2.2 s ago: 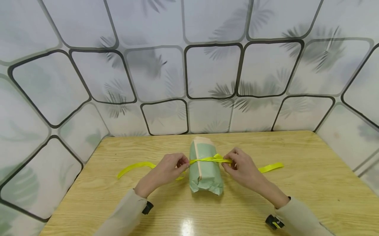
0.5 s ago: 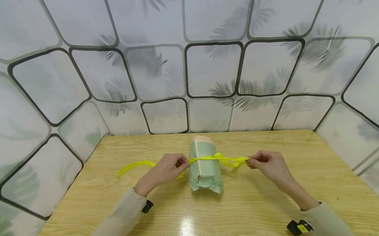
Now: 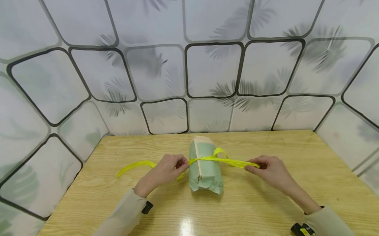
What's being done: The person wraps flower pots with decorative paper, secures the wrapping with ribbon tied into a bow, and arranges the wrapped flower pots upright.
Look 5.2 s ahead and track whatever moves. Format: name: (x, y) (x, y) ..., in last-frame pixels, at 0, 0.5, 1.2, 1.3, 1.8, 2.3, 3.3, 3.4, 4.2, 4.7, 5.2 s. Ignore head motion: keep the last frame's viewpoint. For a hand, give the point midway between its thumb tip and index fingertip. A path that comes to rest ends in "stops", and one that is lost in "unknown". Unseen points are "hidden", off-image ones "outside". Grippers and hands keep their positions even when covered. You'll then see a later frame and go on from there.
right hand: (245, 166) (247, 167) (261, 155) (262, 154) (265, 149) (258, 155) (277, 149) (278, 148) (284, 146) (282, 148) (251, 159)

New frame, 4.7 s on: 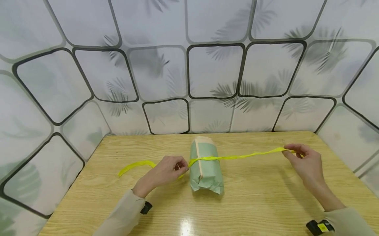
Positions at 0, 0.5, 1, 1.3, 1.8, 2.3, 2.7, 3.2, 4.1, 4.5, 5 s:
left hand: (187, 169) (186, 168) (187, 168) (186, 167) (181, 168) (178, 158) (183, 152) (185, 155) stops
right hand: (283, 149) (251, 159) (225, 167) (229, 169) (225, 171) (233, 170) (237, 171) (249, 165) (293, 164) unknown

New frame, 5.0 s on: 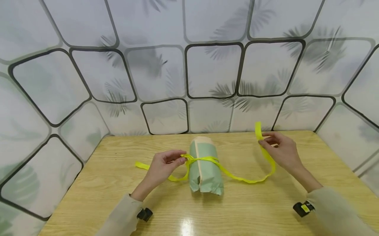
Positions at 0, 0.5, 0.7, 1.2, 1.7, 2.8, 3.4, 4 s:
yellow ribbon: (207, 159) (206, 158) (205, 158) (195, 158) (190, 158) (190, 158) (192, 162) (190, 163)
right hand: (259, 138) (217, 139) (204, 140) (191, 147) (190, 157) (192, 153) (190, 153) (190, 157)

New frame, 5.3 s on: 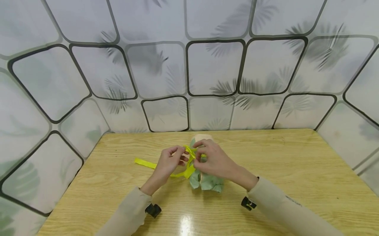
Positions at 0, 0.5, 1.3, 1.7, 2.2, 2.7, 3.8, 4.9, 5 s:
yellow ribbon: (191, 162) (194, 156) (202, 155) (204, 155) stops
right hand: (197, 163) (207, 160) (216, 156) (219, 158) (222, 163) (229, 165) (240, 167) (251, 165) (252, 166)

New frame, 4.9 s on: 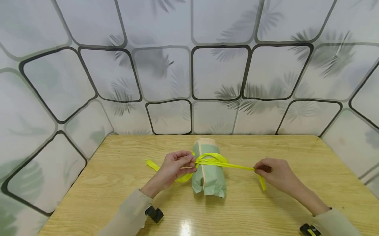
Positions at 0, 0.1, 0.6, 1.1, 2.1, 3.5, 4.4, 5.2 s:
left hand: (194, 156) (193, 156) (193, 156) (193, 156) (193, 156) (192, 156) (202, 156) (204, 157)
right hand: (254, 171) (255, 171) (261, 170) (265, 171) (274, 168) (279, 164) (215, 165) (210, 156)

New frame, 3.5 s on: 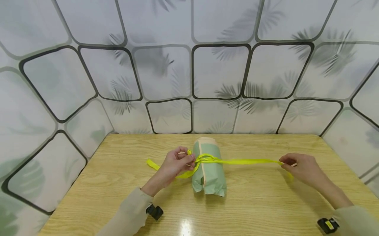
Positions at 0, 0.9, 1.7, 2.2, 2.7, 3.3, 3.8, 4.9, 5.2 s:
left hand: (192, 155) (202, 155) (204, 156) (205, 157) (206, 158) (201, 153) (198, 158) (194, 155) (193, 154)
right hand: (279, 164) (215, 165) (210, 155) (211, 156) (211, 156) (209, 157) (209, 154) (226, 148) (232, 149)

